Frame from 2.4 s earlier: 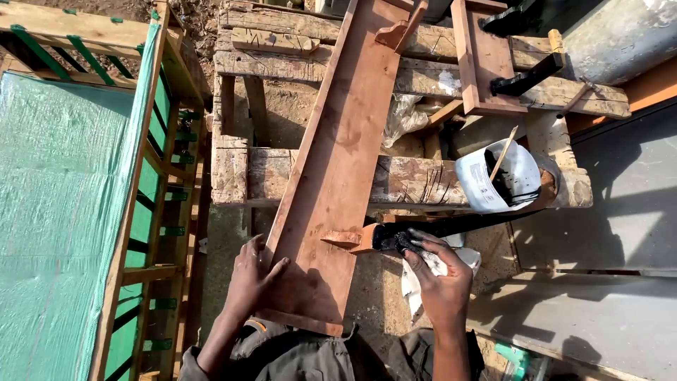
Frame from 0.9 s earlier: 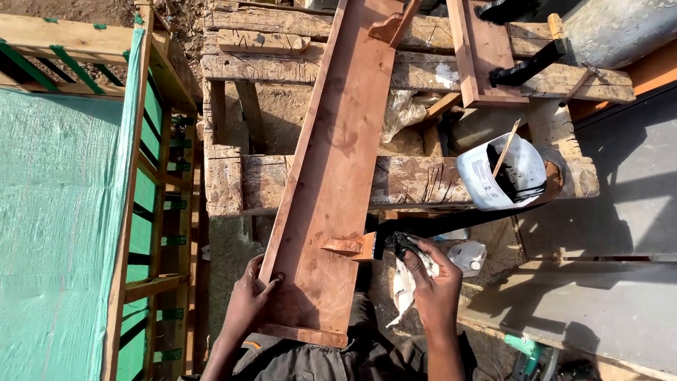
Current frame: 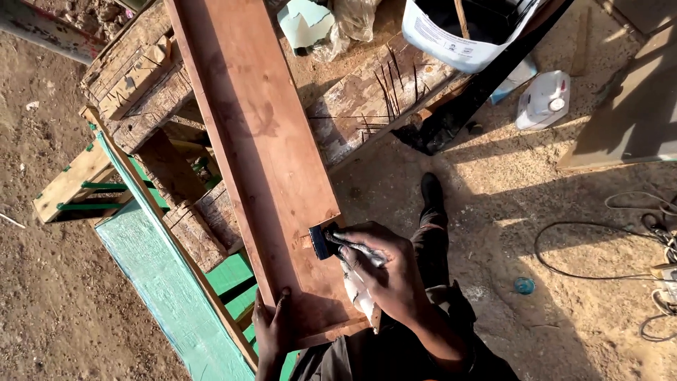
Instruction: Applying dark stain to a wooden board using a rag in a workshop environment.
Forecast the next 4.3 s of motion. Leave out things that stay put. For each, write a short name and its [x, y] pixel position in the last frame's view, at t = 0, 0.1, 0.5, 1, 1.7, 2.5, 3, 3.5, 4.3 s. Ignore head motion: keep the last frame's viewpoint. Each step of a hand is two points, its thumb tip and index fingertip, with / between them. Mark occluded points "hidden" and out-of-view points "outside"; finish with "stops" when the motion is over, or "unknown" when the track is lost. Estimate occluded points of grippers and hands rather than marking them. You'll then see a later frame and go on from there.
white rag with black stain: [358, 270] [366, 268] [362, 255] [364, 256] [361, 256] [365, 229] [363, 229] [369, 239] [367, 237]
left hand: [284, 291]/[256, 286] [283, 289]/[257, 285] [285, 292]/[275, 281] [285, 291]/[266, 283] [287, 290]/[280, 281] [286, 291]/[268, 277] [286, 290]/[268, 277] [286, 288]/[255, 289] [286, 290]/[259, 287]
right hand: [344, 250]/[340, 237] [353, 245]/[344, 233] [351, 238]/[349, 226] [351, 238]/[346, 227] [350, 240]/[338, 225] [363, 228]/[353, 218] [361, 228]/[350, 217] [365, 233]/[357, 216] [355, 235]/[353, 221]

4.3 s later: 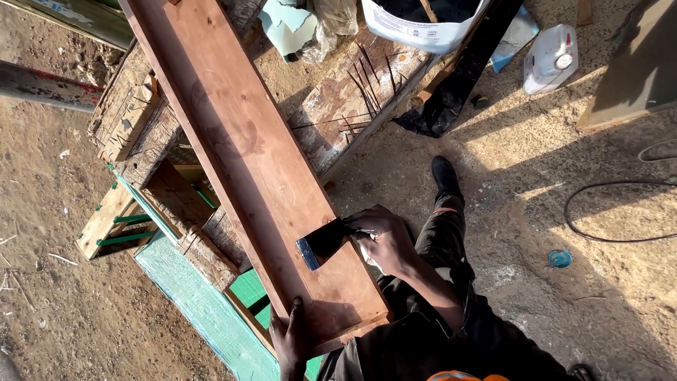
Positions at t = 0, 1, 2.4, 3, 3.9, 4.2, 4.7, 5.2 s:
right hand: [350, 237]/[345, 223] [349, 240]/[342, 234] [354, 233]/[347, 224] [354, 234]/[353, 225] [349, 238]/[364, 233] [351, 229]/[351, 224] [339, 241]/[334, 227] [350, 232]/[345, 221]

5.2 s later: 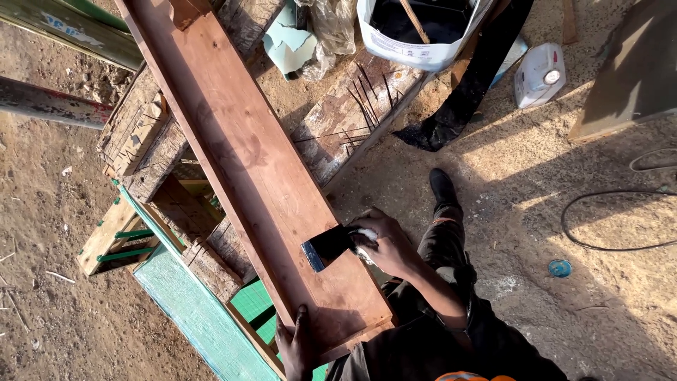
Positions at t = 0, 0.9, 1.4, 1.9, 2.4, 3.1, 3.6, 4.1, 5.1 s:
white rag with black stain: [362, 239] [343, 247] [346, 258] [348, 266] [356, 255] [347, 256] [348, 271] [351, 245] [361, 241]
right hand: [351, 240]/[346, 230] [332, 250]/[327, 235] [334, 260]/[326, 245] [338, 266]/[329, 252] [349, 258]/[344, 249] [337, 255]/[327, 242] [338, 272]/[331, 261] [336, 249]/[328, 233] [361, 247]/[348, 240]

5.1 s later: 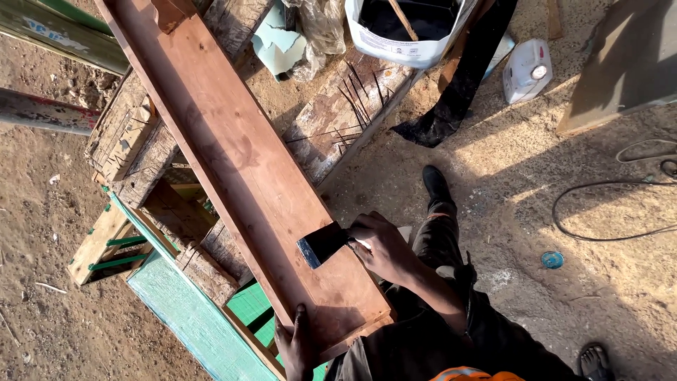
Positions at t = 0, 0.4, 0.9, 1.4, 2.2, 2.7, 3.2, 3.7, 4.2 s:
long reddish wooden shelf board with brackets: [234, 156] [234, 156] [233, 154] [232, 156] [234, 155] [237, 154] [249, 147] [247, 153] [249, 154]
white rag with black stain: [358, 238] [365, 239] [374, 223] [363, 236] [358, 221] [332, 248] [325, 241] [317, 233] [398, 233]
left hand: [298, 306]/[275, 310] [298, 306]/[277, 307] [298, 305]/[274, 310] [300, 307]/[282, 302] [299, 306]/[281, 301] [298, 306]/[279, 303] [298, 307]/[291, 297] stops
right hand: [358, 244]/[345, 238] [359, 242]/[353, 232] [364, 228]/[359, 209] [359, 238]/[350, 233] [349, 223]/[345, 211] [320, 250]/[312, 237] [328, 258]/[303, 249] [335, 244]/[304, 242] [387, 223]/[389, 194]

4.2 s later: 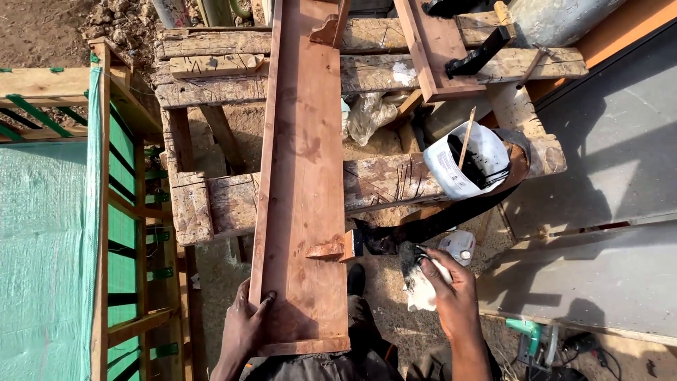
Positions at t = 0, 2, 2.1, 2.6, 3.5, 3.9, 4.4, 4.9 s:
long reddish wooden shelf board with brackets: [305, 155] [340, 134] [341, 133] [345, 146] stops
white rag with black stain: [421, 277] [527, 170] [525, 171] [527, 176] [506, 179] [541, 173] [523, 185] [525, 179]
right hand: [425, 264]/[427, 250] [526, 160]/[521, 149] [526, 161]/[519, 150] [533, 158]/[528, 153] [519, 188]/[498, 181] [537, 177]/[529, 161] [526, 173]/[516, 161] [529, 166]/[520, 156]

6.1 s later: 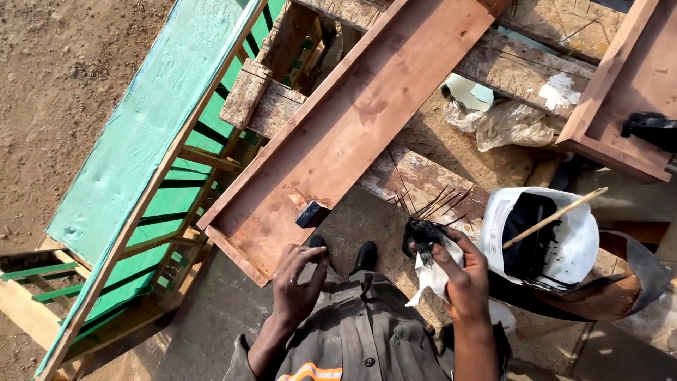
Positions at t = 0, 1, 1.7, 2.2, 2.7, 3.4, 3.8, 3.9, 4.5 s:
white rag with black stain: [432, 257] [355, 210] [351, 211] [356, 205] [356, 201] [346, 194] [343, 198] [345, 195] [334, 199]
left hand: [324, 257]/[323, 251] [246, 219]/[212, 230] [244, 215]/[214, 225] [245, 216]/[215, 223] [242, 222]/[242, 234] [243, 222]/[240, 246] [243, 221]/[241, 242] [243, 221]/[241, 243] [244, 226]/[235, 230]
right hand: [436, 248]/[439, 231] [349, 202]/[347, 194] [344, 202]/[339, 196] [348, 195]/[345, 187] [351, 192]/[349, 184] [340, 189]/[336, 180] [340, 197]/[336, 182] [342, 194]/[339, 180] [334, 200]/[329, 193]

